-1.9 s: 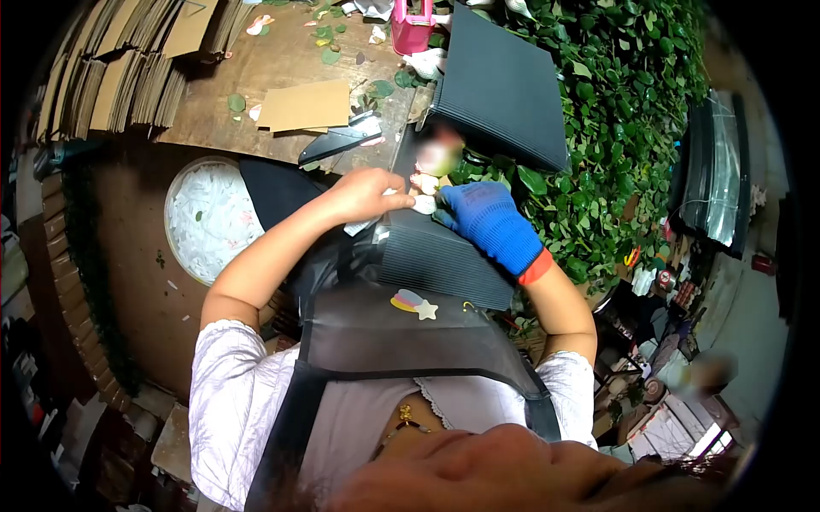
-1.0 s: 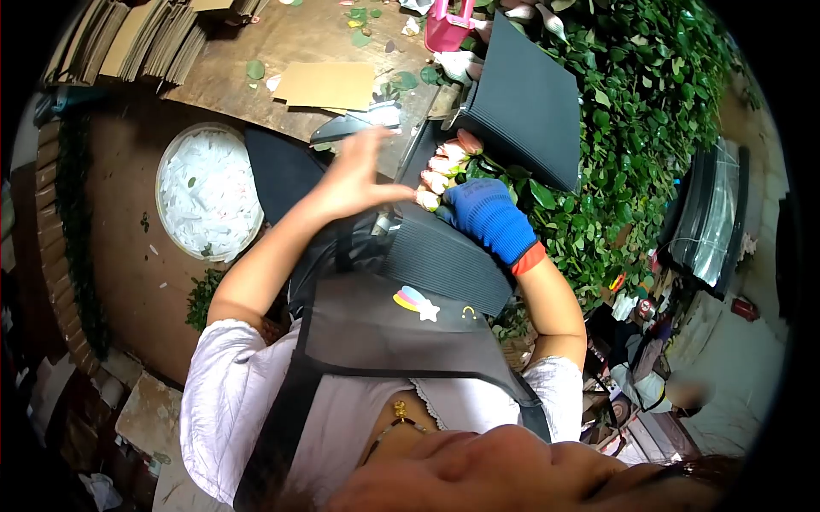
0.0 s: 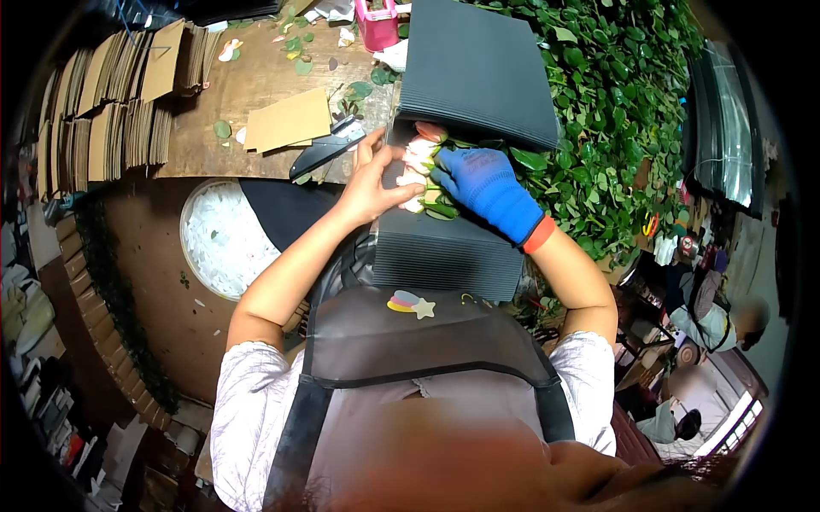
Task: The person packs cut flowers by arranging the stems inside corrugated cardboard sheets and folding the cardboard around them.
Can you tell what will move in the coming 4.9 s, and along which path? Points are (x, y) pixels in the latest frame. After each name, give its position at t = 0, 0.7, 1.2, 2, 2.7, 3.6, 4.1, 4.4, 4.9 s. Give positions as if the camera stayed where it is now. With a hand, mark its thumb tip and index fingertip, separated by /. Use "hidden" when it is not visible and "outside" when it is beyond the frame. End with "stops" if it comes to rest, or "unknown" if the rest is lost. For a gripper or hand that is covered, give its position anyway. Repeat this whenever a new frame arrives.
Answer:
black corrugated cardboard sheet: (459, 186) (459, 186) (461, 185) (459, 181) (473, 133) (458, 184) (456, 180) (457, 171) (457, 195)
brown cardboard piece: (288, 119) (288, 119) (288, 119) (288, 119) (288, 119) (288, 119) (288, 119) (280, 121) (314, 43)
bunch of pink roses: (442, 177) (446, 176) (444, 178) (444, 182) (476, 186) hidden hidden hidden hidden
left hand: (419, 193)/(405, 156) (423, 175)/(411, 159) (424, 172)/(402, 140) (424, 158)/(419, 142) (427, 154)/(419, 142) (436, 206)/(471, 167) (440, 183)/(470, 156) (443, 192)/(457, 138) (438, 208)/(462, 166)
right hand: (440, 176)/(450, 165) (460, 172)/(458, 141) (438, 159)/(452, 152) (446, 164)/(436, 137) (593, 127)/(585, 102) (461, 228)/(455, 191) (319, 191)/(298, 154) (302, 126)/(294, 115) (331, 76)/(342, 47)

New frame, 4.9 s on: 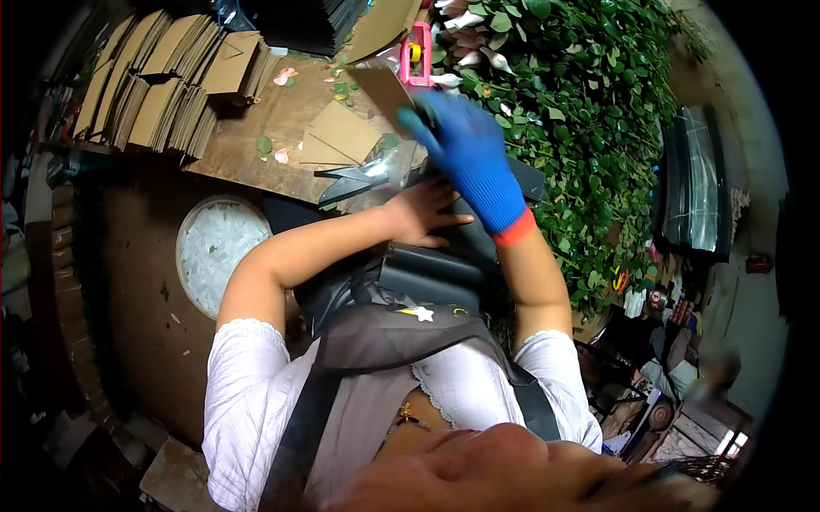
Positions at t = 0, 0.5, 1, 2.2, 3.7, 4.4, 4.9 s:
black corrugated cardboard sheet: (459, 237) (464, 226) (469, 221) (472, 214) (474, 202) stops
brown cardboard piece: (387, 92) (434, 214) (440, 212) (442, 203) (448, 197) (444, 191) (444, 191)
long-stemmed rose: hidden hidden hidden hidden (558, 104) (520, 240) (519, 230)
left hand: (443, 245)/(466, 214) (409, 201)/(424, 186) (432, 228)/(437, 219) (428, 245)/(435, 220) (437, 233)/(445, 220) (436, 231)/(448, 210) (441, 216)/(455, 202)
right hand: (405, 119)/(415, 101) (450, 224)/(461, 236) (539, 182)/(536, 175) (543, 287)/(544, 275) (553, 104)/(552, 92) (552, 249)/(546, 236) (584, 131)/(587, 116)

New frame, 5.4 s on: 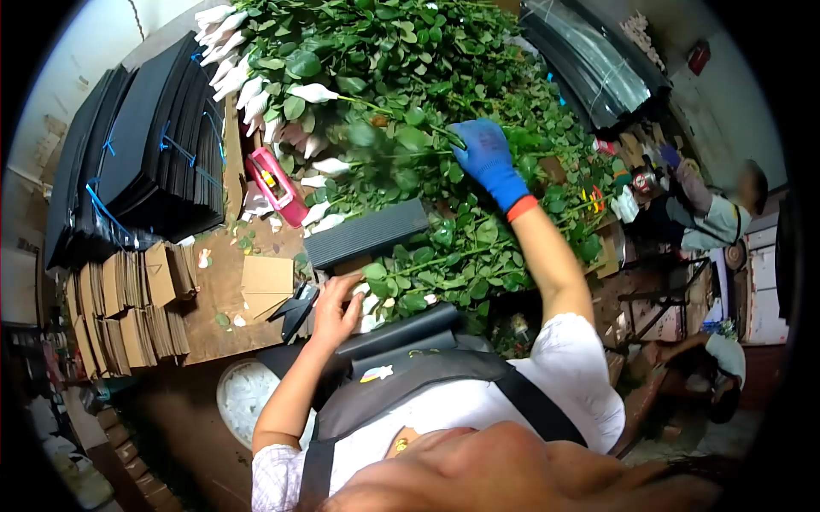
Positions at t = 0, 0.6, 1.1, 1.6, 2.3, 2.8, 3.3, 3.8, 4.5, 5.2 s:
black corrugated cardboard sheet: (382, 271) (383, 275) (384, 268) (384, 269) (381, 265) (372, 293) (368, 295) stops
long-stemmed rose: (429, 125) (433, 171) (433, 171) (433, 171) (447, 136) (399, 163) (423, 262) (412, 283) (435, 250) (395, 250)
long-stemmed rose: hidden (421, 143) (423, 136) (435, 245) (438, 253) (414, 262) hidden hidden hidden hidden
left hand: (360, 295)/(360, 279) (360, 296)/(359, 287) (361, 296)/(360, 287) (359, 297)/(339, 263) (363, 296)/(351, 267) (361, 293)/(348, 267) (363, 294)/(351, 276) (361, 295)/(346, 266) (363, 293)/(351, 270) (360, 288)/(338, 279)
right hand: (452, 148)/(453, 129) (445, 157)/(438, 141) (454, 146)/(449, 133) (477, 242)/(457, 235) (471, 134)/(465, 119) (483, 162)/(469, 146) (483, 249)/(457, 232) (450, 261)/(440, 231) (493, 239)/(485, 224) (376, 265)/(383, 256)

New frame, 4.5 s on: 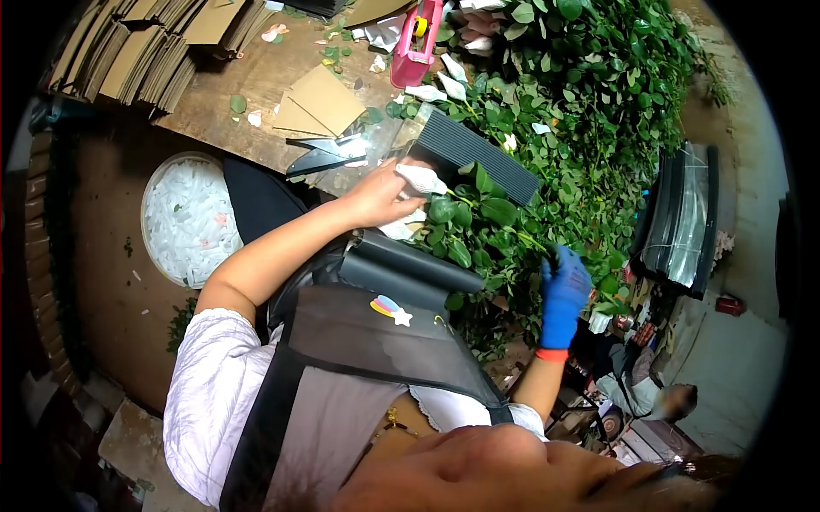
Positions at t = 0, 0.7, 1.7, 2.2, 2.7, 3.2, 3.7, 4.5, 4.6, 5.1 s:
long-stemmed rose: (512, 230) (510, 209) (510, 209) (504, 206) (502, 214) stops
white foam bud sleeves: (420, 178) (434, 169) (413, 172) (373, 179) (366, 194) (372, 198) (314, 199) (194, 212) hidden hidden
left hand: (420, 203)/(431, 174) (426, 197)/(413, 170) (415, 171)/(401, 183) (396, 184)/(375, 183) (390, 201)/(372, 191) (396, 211)/(383, 198) (337, 196)/(328, 195) (213, 209)/(197, 195) (251, 202)/(234, 176) (395, 240)/(402, 172)
right hand: (545, 262)/(552, 248) (453, 190)/(462, 188) (447, 193)/(459, 190) (444, 203)/(459, 188) (436, 224)/(461, 184) (437, 223)/(459, 188) (450, 224)/(466, 195) (420, 235)/(424, 237) (419, 235)/(423, 237) (429, 228)/(437, 219)

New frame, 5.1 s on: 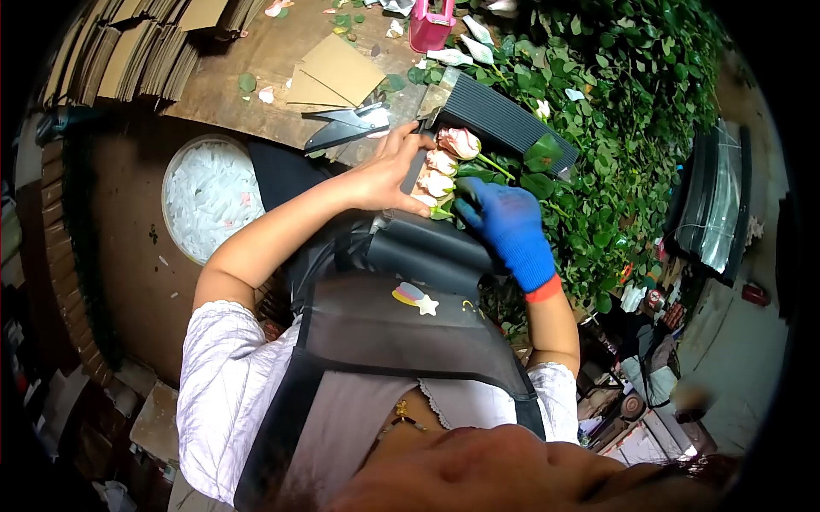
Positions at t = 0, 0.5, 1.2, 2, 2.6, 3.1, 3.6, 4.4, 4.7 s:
black corrugated cardboard sheet: (468, 195) (467, 192) (473, 191) (475, 199) (463, 241) (479, 203) (480, 188) (471, 191) (486, 204)
brown cardboard piece: (343, 69) (343, 69) (343, 69) (343, 69) (343, 69) (343, 69) (343, 69) (325, 55) (448, 178)
left hand: (424, 215)/(429, 142) (437, 191)/(433, 146) (443, 180)/(441, 146) (448, 170)/(444, 146) (448, 164)/(441, 140) (432, 154)/(435, 133) (460, 202)/(489, 164) (464, 195)/(489, 165) (462, 205)/(487, 169)
right hand: (460, 202)/(469, 192) (459, 193)/(471, 185) (469, 165)/(477, 159) (470, 171)/(471, 144) (472, 296)/(477, 303) (485, 220)/(504, 200) (471, 213)/(484, 202) (335, 71)/(346, 58) (464, 194)/(465, 185)

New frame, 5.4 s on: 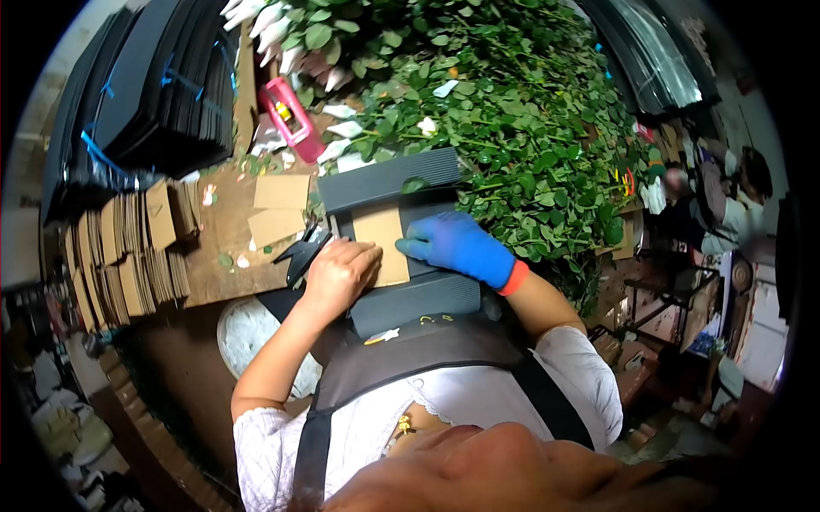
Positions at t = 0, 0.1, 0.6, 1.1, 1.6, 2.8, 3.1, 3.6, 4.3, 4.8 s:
black corrugated cardboard sheet: (410, 241) (417, 238) (416, 240) (416, 240) (417, 232) (408, 226) (413, 239) (394, 206) (386, 191) (386, 193)
long-stemmed rose: hidden hidden (424, 90) (476, 254) (481, 259) (468, 266) (472, 269) (472, 269) hidden hidden
long-stemmed rose: hidden hidden hidden hidden (447, 116) (481, 238) (477, 242) (482, 248) hidden hidden
long-stemmed rose: hidden hidden hidden hidden hidden (446, 84) (461, 162) (483, 225) hidden hidden
left hand: (375, 263)/(378, 250) (376, 265)/(378, 248) (377, 272)/(377, 258) (382, 288)/(374, 235) (384, 292)/(374, 274) (381, 273)/(382, 256) (380, 271)/(371, 234) (380, 271)/(377, 234) (367, 259)/(365, 224) (369, 266)/(366, 230)
right hand: (402, 242)/(412, 233) (439, 187)/(433, 181) (484, 103)/(480, 87) (535, 247)/(523, 237) (472, 109)/(470, 104) (498, 74)/(498, 66) (580, 183)/(573, 168) (497, 83)/(484, 47) outside outside

